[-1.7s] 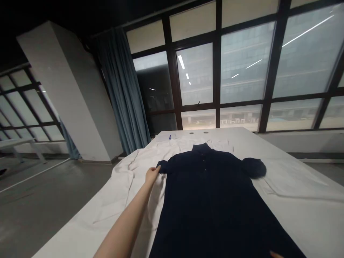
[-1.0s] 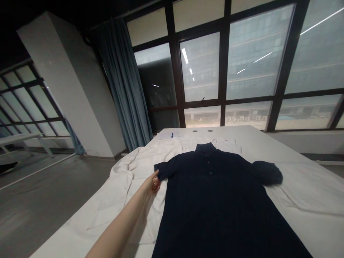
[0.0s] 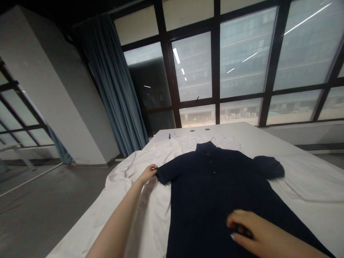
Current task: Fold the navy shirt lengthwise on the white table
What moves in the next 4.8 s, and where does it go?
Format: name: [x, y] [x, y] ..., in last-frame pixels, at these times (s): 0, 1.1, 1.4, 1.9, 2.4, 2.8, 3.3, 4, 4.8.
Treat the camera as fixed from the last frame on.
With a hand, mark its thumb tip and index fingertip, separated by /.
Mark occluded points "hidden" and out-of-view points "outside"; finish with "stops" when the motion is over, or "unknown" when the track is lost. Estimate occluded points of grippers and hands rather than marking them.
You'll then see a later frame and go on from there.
navy polo shirt: [223, 198] [224, 197] [224, 197] [224, 197] [224, 197] [223, 198] [226, 201] [223, 200] [217, 190]
left hand: [159, 171]/[158, 170] [155, 175]/[156, 172] [156, 175]/[158, 173] [158, 180]/[159, 178] unknown
right hand: [220, 223]/[215, 221] [166, 190]/[167, 189] [166, 183]/[167, 183] [168, 186]/[168, 189] [167, 188]/[166, 183] [163, 201]/[163, 185] [197, 158]/[192, 163] [217, 179]/[214, 173] [198, 160]/[197, 155]

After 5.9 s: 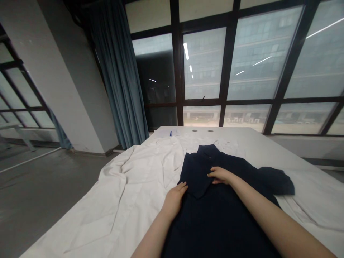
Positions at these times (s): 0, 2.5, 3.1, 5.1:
navy polo shirt: [218, 204] [225, 201] [222, 200] [219, 199]
left hand: [181, 193]/[190, 186] [235, 180]/[230, 175] [292, 199]/[283, 192] [290, 201]/[291, 201]

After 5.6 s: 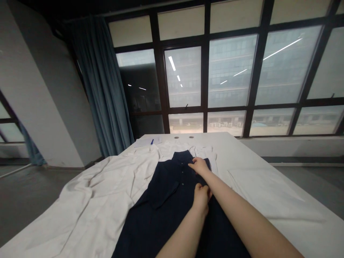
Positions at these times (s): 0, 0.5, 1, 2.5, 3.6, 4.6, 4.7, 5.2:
navy polo shirt: [182, 206] [182, 206] [183, 206] [183, 199] [183, 199] [182, 198] [182, 198] [182, 219]
left hand: [209, 187]/[205, 186] [178, 182]/[178, 183] [187, 177]/[185, 175] [193, 180]/[189, 174] [174, 158]/[170, 154] [162, 164]/[163, 162] [161, 161]/[161, 159] [138, 195]/[140, 193]
right hand: [189, 165]/[192, 163] [201, 165]/[203, 170] [222, 195]/[225, 195] [205, 164]/[208, 158] [189, 158]/[193, 153] [203, 163]/[201, 161] [203, 161]/[201, 158] [227, 190]/[220, 190]

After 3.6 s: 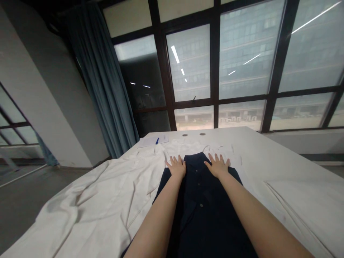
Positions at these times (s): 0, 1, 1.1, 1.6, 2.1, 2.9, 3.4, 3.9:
navy polo shirt: [202, 222] [202, 225] [202, 226] outside outside [200, 221] [203, 229] [204, 238]
left hand: [185, 163]/[180, 157] [169, 172]/[170, 169] [168, 169]/[169, 166] [129, 246]/[134, 240] outside [174, 161]/[173, 162] [186, 173]/[186, 169] [205, 194]/[199, 184]
right hand: [205, 162]/[209, 154] [226, 171]/[222, 166] [227, 168]/[223, 163] [317, 252]/[298, 248] unknown

